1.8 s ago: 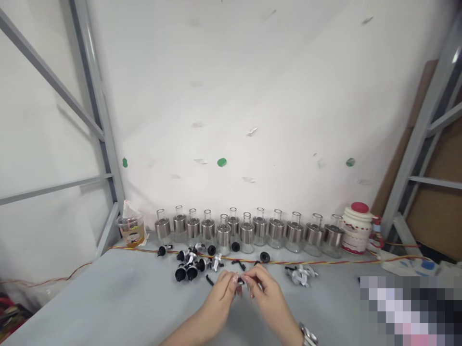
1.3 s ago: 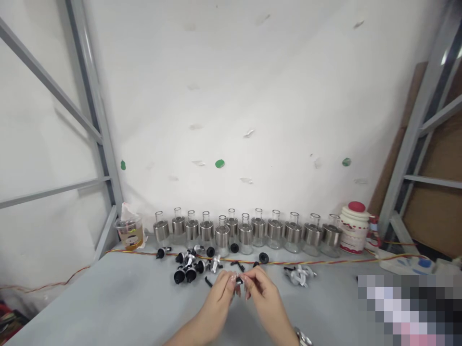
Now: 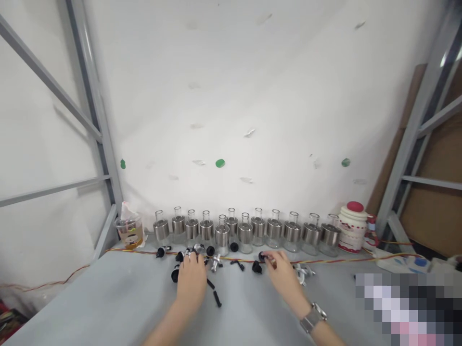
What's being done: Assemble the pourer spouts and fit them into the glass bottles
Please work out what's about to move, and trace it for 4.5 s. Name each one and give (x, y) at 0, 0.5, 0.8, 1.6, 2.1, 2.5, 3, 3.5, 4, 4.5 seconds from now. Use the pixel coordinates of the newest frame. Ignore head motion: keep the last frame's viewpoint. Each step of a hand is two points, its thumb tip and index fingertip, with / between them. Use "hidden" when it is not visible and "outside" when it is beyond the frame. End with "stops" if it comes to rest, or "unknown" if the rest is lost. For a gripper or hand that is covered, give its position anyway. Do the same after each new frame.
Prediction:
silver pourer spout body: (217, 262) (220, 263) (221, 256) (237, 277) (230, 279) (226, 269) (226, 268) (230, 272) (233, 271) (237, 282)
black round spout stopper: (256, 267) (257, 268) (254, 263) (244, 273) (234, 278) (223, 264) (224, 262) (225, 276) (226, 277) (232, 287)
left hand: (206, 263)/(203, 262) (222, 269)/(222, 254) (218, 262)/(223, 250) (238, 286)/(241, 281) (247, 285)/(243, 273) (231, 264)/(230, 260) (231, 267)/(231, 257) (238, 277)/(233, 268) (236, 276)/(237, 270) (242, 293)/(246, 280)
right hand: (268, 255)/(264, 251) (258, 272)/(253, 264) (254, 267)/(253, 253) (246, 275)/(237, 265) (245, 287)/(233, 275) (246, 276)/(240, 271) (241, 290)/(235, 289) (245, 272)/(246, 281) (249, 264)/(251, 263) (245, 269)/(250, 264)

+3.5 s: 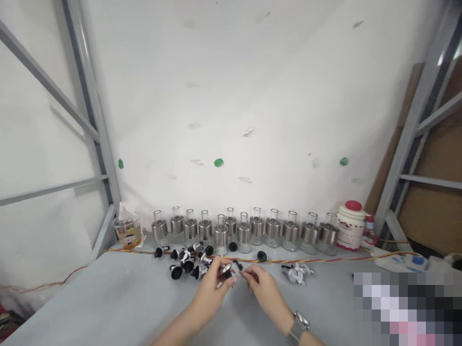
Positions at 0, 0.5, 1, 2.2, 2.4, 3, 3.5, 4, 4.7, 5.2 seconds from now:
silver pourer spout body: (227, 272) (231, 271) (235, 283) (235, 287) (222, 262) (213, 261) (217, 265) (229, 279) (234, 287) (234, 287)
black round spout stopper: (222, 277) (223, 278) (229, 287) (218, 271) (216, 268) (213, 269) (213, 272) (224, 286) (228, 293) (227, 292)
black spout lever flap: (238, 264) (238, 264) (238, 264) (238, 264) (238, 264) (243, 264) (242, 275) (239, 278) (242, 282) (242, 283)
left hand: (236, 277)/(231, 268) (234, 276)/(235, 270) (240, 293)/(244, 280) (235, 294)/(245, 284) (227, 263)/(226, 258) (226, 262)/(221, 265) (227, 264)/(220, 268) (240, 288)/(233, 282) (247, 297)/(239, 290) (245, 290)/(241, 294)
right hand: (243, 272)/(244, 281) (247, 264)/(249, 263) (243, 269)/(248, 264) (239, 275)/(244, 274) (244, 267)/(237, 262) (247, 277)/(242, 277) (248, 274)/(243, 274) (243, 274)/(248, 278) (247, 276)/(252, 277) (247, 278)/(252, 279)

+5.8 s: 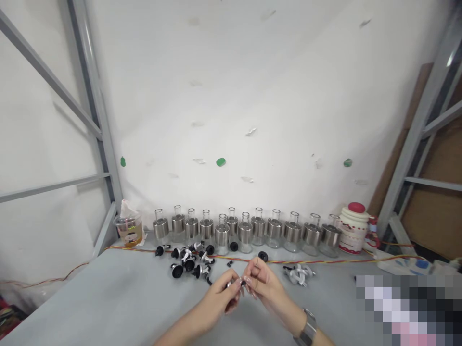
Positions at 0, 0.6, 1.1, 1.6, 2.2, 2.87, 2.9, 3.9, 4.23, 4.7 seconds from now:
left hand: (241, 279)/(240, 292) (240, 279)/(241, 291) (239, 276)/(240, 288) (239, 275)/(239, 289) (245, 290)/(238, 291) (245, 288)/(243, 295) (245, 288)/(243, 295) (242, 285)/(241, 294) (239, 275)/(235, 285) (240, 278)/(235, 288)
right hand: (247, 277)/(252, 275) (251, 278)/(254, 275) (249, 276)/(249, 265) (250, 275)/(247, 260) (249, 275)/(246, 262) (250, 275)/(247, 263) (250, 275)/(247, 263) (247, 275)/(245, 265) (243, 273)/(238, 290) (243, 275)/(241, 292)

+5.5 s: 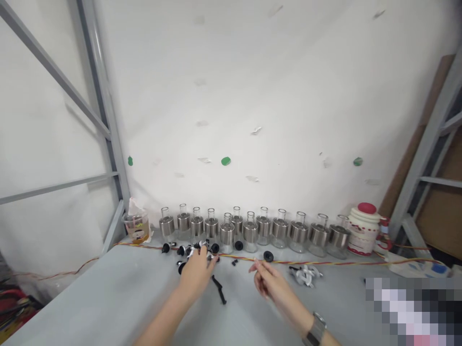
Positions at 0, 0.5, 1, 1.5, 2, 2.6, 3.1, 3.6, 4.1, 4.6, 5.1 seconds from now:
black round spout stopper: (268, 256) (267, 257) (249, 269) (225, 263) (233, 273) (236, 274) (238, 271) (243, 271) (231, 262) (238, 265) (244, 270)
silver pourer spout body: hidden hidden (300, 276) (280, 269) (257, 260) (245, 273) (242, 275) (249, 278) (235, 267) (241, 271) (246, 278)
left hand: (215, 257)/(208, 257) (214, 263)/(220, 254) (239, 277)/(236, 257) (233, 260)/(233, 256) (233, 263)/(238, 264) (236, 263)/(241, 270) (248, 283)/(245, 265) (254, 296)/(247, 264) (242, 275)/(236, 257) (248, 285)/(244, 258) (246, 292)/(242, 255)
right hand: (255, 260)/(251, 272) (268, 263)/(265, 253) (247, 274)/(249, 264) (293, 272)/(291, 271) (262, 258)/(256, 257) (250, 275)/(249, 267) (253, 282)/(242, 276) (258, 290)/(249, 279) (256, 280)/(248, 263) (254, 262)/(247, 270) (241, 281)/(240, 286)

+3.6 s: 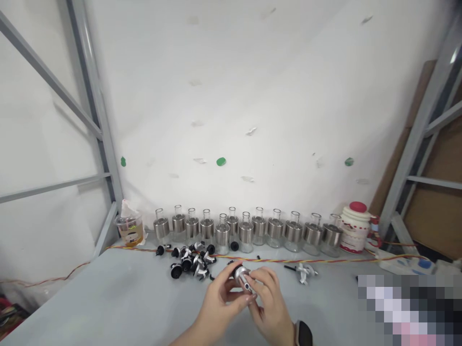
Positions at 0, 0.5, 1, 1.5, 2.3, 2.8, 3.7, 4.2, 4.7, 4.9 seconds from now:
black round spout stopper: (237, 272) (225, 263) (232, 266) (239, 271) (235, 283) (237, 283) (238, 288) (224, 265) (216, 266) (218, 271)
silver pourer spout body: (243, 279) (230, 269) (235, 272) (240, 279) (240, 282) (241, 287) (244, 291) (229, 266) (220, 260) (222, 262)
left hand: (248, 296)/(242, 265) (237, 276)/(231, 257) (242, 286)/(238, 258) (241, 293)/(237, 256) (232, 272)/(235, 288) (234, 274)/(233, 288) (234, 286)/(236, 295) (232, 265)/(221, 269) (226, 261)/(218, 260) (226, 260)/(220, 259)
right hand: (252, 291)/(244, 280) (251, 281)/(243, 263) (249, 263)/(242, 270) (236, 282)/(235, 287) (247, 285)/(238, 284) (237, 291)/(241, 305) (245, 281)/(246, 300) (260, 252)/(258, 251) (256, 252)/(258, 250) (256, 252)/(257, 247)

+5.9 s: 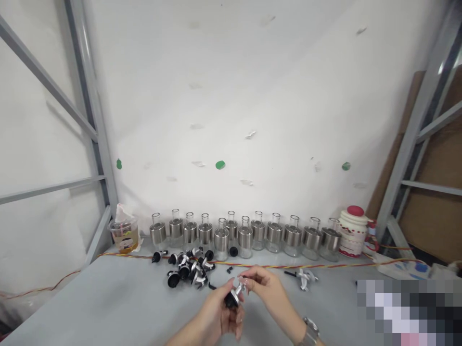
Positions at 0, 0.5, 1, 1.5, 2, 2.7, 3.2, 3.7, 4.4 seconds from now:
black round spout stopper: (230, 301) (229, 302) (227, 299) hidden hidden hidden (220, 287) stops
silver pourer spout body: (237, 291) (237, 293) (234, 291) (239, 290) (239, 293) (239, 284) (226, 279) stops
small black spout tip: (260, 260) (253, 271) (244, 285) (245, 289) (245, 292) (248, 284) (233, 271) (232, 272) (234, 278)
black spout lever flap: (290, 273) (290, 273) (290, 273) (290, 273) (290, 273) (283, 271) (279, 270) (264, 288) (256, 281)
silver pourer spout body: (303, 280) (303, 280) (303, 280) (303, 280) (303, 280) hidden hidden (272, 280) (273, 272)
left hand: (232, 274)/(244, 300) (233, 278)/(244, 305) (235, 277)/(238, 295) (241, 286)/(237, 295) (239, 286)/(237, 296) (238, 282)/(243, 293) (239, 281)/(229, 281) (235, 280)/(227, 280) (234, 283)/(228, 282)
right hand: (241, 278)/(242, 278) (243, 283)/(241, 283) (247, 286)/(245, 294) (247, 287)/(251, 299) (249, 292)/(252, 303) (263, 269)/(265, 276) (284, 272)/(281, 273) (272, 259)/(270, 263) (266, 285)/(256, 287)

